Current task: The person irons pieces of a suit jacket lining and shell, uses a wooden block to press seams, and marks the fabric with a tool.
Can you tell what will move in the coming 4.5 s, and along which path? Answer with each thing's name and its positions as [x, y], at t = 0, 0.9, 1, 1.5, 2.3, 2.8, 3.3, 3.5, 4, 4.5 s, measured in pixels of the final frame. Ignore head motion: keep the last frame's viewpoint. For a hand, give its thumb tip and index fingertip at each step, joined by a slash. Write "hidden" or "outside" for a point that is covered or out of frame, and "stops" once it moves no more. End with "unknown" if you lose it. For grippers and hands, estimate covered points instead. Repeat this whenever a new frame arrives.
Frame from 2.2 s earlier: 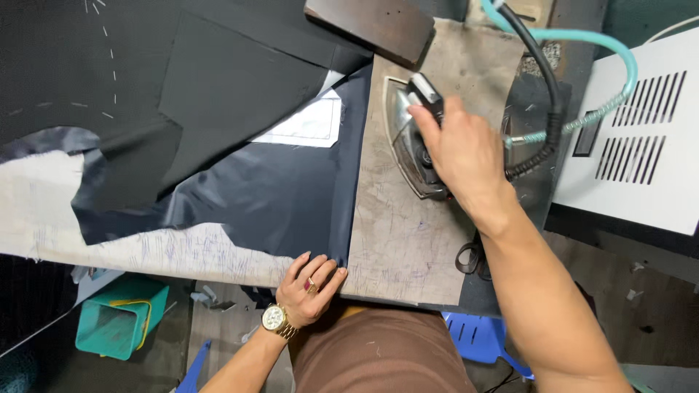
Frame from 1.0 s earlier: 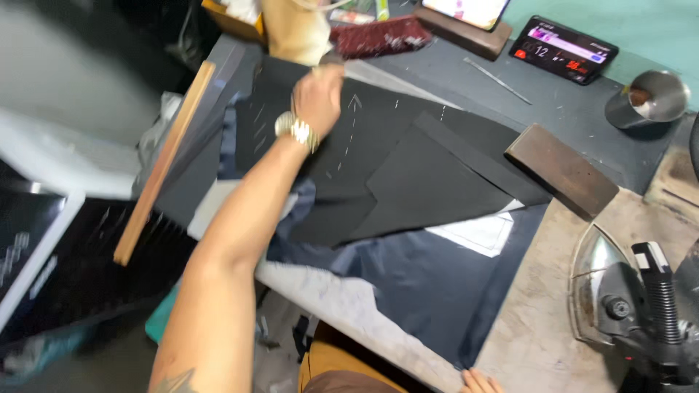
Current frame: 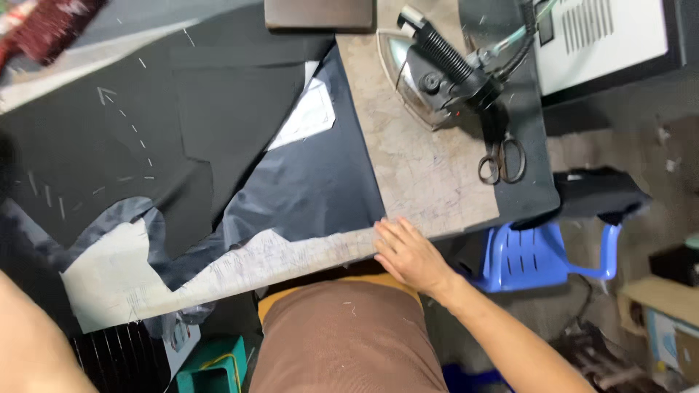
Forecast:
steam iron: [442, 79] [442, 79] [442, 79] [442, 79] [424, 77] [423, 90] [402, 87] [385, 78] stops
brown wooden block: [170, 145] [345, 234] stops
tan pressing cloth: [88, 125] [232, 197] [233, 207] [74, 136] stops
thin metal awl tool: outside outside outside outside [317, 108] [301, 79] [297, 79] [297, 80] [291, 79] [300, 77]
right hand: [374, 254]/[372, 237] [399, 260]/[400, 249] [410, 241]/[406, 225] [450, 114]/[461, 96] [422, 67]/[432, 44] [410, 68]/[427, 69] [383, 73]/[392, 69] [362, 70]/[377, 62] [371, 60]/[388, 58] [372, 70]/[384, 60]

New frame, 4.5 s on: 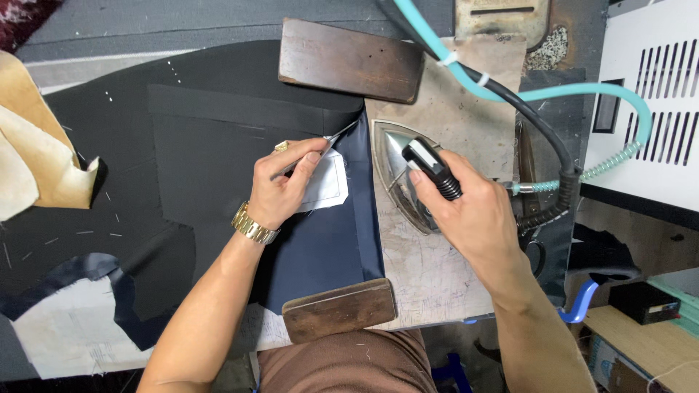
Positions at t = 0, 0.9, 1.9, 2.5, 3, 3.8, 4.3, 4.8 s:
steam iron: [426, 180] [457, 203] [474, 214] [474, 214] [474, 214] [427, 198] [409, 193] [472, 221]
thin metal awl tool: [316, 151] [312, 182] [308, 175] [306, 179] [301, 178] [300, 179] [301, 179] [301, 201]
left hand: [315, 151]/[325, 141] [307, 173]/[319, 166] [297, 164]/[310, 167] [298, 170]/[311, 170] [296, 170]/[310, 171] [292, 168]/[307, 169] [293, 167]/[307, 169] [301, 182]/[313, 182]
right hand: [411, 178]/[427, 161] [446, 200]/[464, 186] [342, 208]/[349, 187] [333, 211]/[340, 189] [418, 211]/[426, 205] [399, 203]/[417, 179] [379, 197]/[406, 174] [473, 202]/[486, 204]

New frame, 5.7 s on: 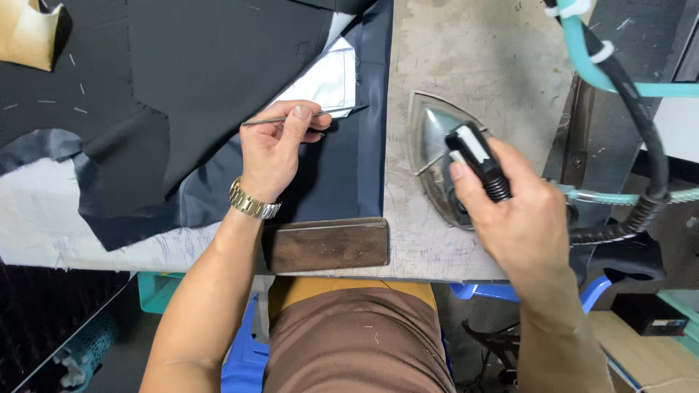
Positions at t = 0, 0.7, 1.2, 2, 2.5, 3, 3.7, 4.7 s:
steam iron: [464, 166] [451, 160] [470, 172] [467, 193] [432, 211] [453, 223] [440, 209] [477, 205]
brown wooden block: [327, 245] [327, 245] [327, 245] [327, 245] [327, 245] [327, 245] [327, 245] [344, 249]
thin metal awl tool: [305, 115] [299, 113] [299, 121] [308, 192] [306, 195] [306, 194] [306, 167] hidden
left hand: [302, 108]/[318, 112] [300, 110]/[319, 113] [301, 117]/[317, 116] [309, 184]/[321, 188] [310, 190]/[322, 193] [309, 189]/[321, 195] [308, 166]/[320, 163] [317, 246]/[313, 247]
right hand: [457, 172]/[474, 140] [441, 147]/[466, 133] [466, 156]/[488, 137] [460, 196]/[474, 167] [414, 233]/[431, 212] [444, 235]/[460, 214] [432, 215]/[453, 195] [474, 200]/[491, 198]

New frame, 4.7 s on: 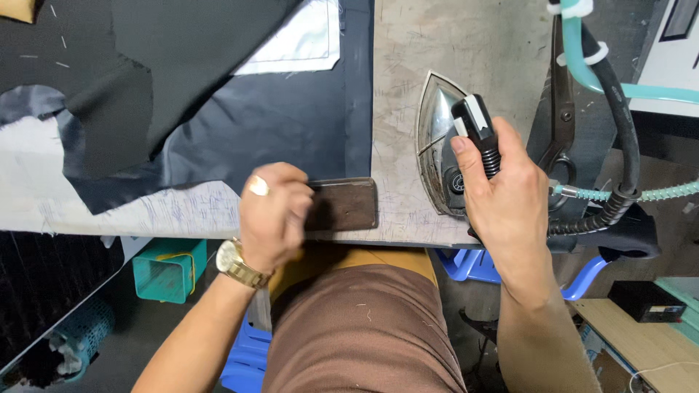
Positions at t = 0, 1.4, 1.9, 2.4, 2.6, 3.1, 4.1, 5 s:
steam iron: [464, 151] [439, 145] [429, 153] [423, 148] [416, 158] [443, 177] outside outside
brown wooden block: [331, 204] [257, 208] [257, 208] [257, 208] [257, 208] [257, 208] [257, 208] [278, 197]
thin metal awl tool: hidden [318, 192] [319, 191] [319, 224] [320, 230] [318, 232] [396, 165] outside
left hand: [301, 192]/[298, 195] [303, 201]/[320, 193] [304, 204]/[322, 194] [305, 236]/[323, 226] [308, 239]/[324, 229] [308, 241]/[322, 235] [407, 175]/[388, 203] [290, 222]/[265, 184]
right hand: [460, 141]/[477, 142] [418, 162]/[431, 138] [415, 204]/[413, 162] [416, 194]/[418, 161] [403, 219]/[433, 180] [438, 241]/[446, 203] outside outside

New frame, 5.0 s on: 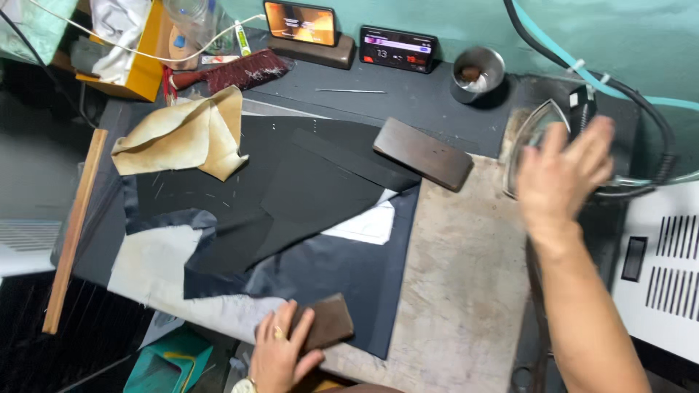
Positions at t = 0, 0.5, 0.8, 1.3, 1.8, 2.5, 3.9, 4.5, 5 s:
dark jacket panel with navy lining: [289, 218] [289, 218] [289, 218] [311, 214] [304, 229] [336, 97] [305, 216] [296, 235] [297, 235]
wide dark wooden block: [423, 154] [422, 147] [475, 140] stops
brown wooden block: [319, 324] [310, 130] [340, 84] [331, 83] [331, 83] [331, 83] [331, 83] hidden hidden
tan pressing cloth: [186, 136] [186, 136] [186, 136] [186, 136] [190, 115] [210, 66] [203, 160] stops
left hand: [321, 348]/[314, 311] [301, 159]/[302, 126] [334, 106]/[339, 93] [277, 131]/[274, 123] [246, 149]/[245, 143] [147, 3]/outside [169, 253]/[140, 249] [228, 276]/[217, 259] [326, 291]/[331, 280]
right hand: [530, 157]/[554, 132] [423, 172]/[439, 158] [420, 147]/[432, 144] [403, 118]/[405, 118] [387, 208]/[389, 207] outside/[697, 103] [400, 340]/[426, 335] [349, 316]/[356, 305] [393, 287]/[405, 280]

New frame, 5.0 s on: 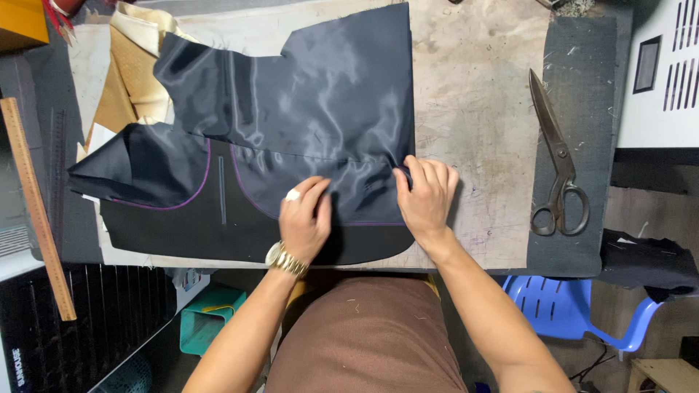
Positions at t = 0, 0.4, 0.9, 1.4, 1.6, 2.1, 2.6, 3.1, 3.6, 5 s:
dark jacket panel with navy lining: [278, 153] [268, 151] [268, 160] [265, 166] [258, 175] [255, 175] [265, 168] [277, 175] [273, 172] [245, 151]
left hand: [326, 194]/[327, 181] [377, 126]/[359, 94] [378, 127]/[370, 132] [301, 270]/[292, 264] [309, 302]/[320, 295] [319, 315]/[317, 300] [333, 299]/[343, 291] [344, 218]/[348, 206] [222, 117]/[224, 114] [190, 120]/[189, 113]
right hand: [396, 171]/[406, 159] [368, 205]/[364, 202] [371, 202]/[368, 201] [365, 172]/[380, 151] [356, 172]/[366, 174] [368, 190]/[370, 186] [345, 205]/[361, 215] [403, 56]/[358, 72] [383, 126]/[385, 120] [235, 129]/[236, 118]

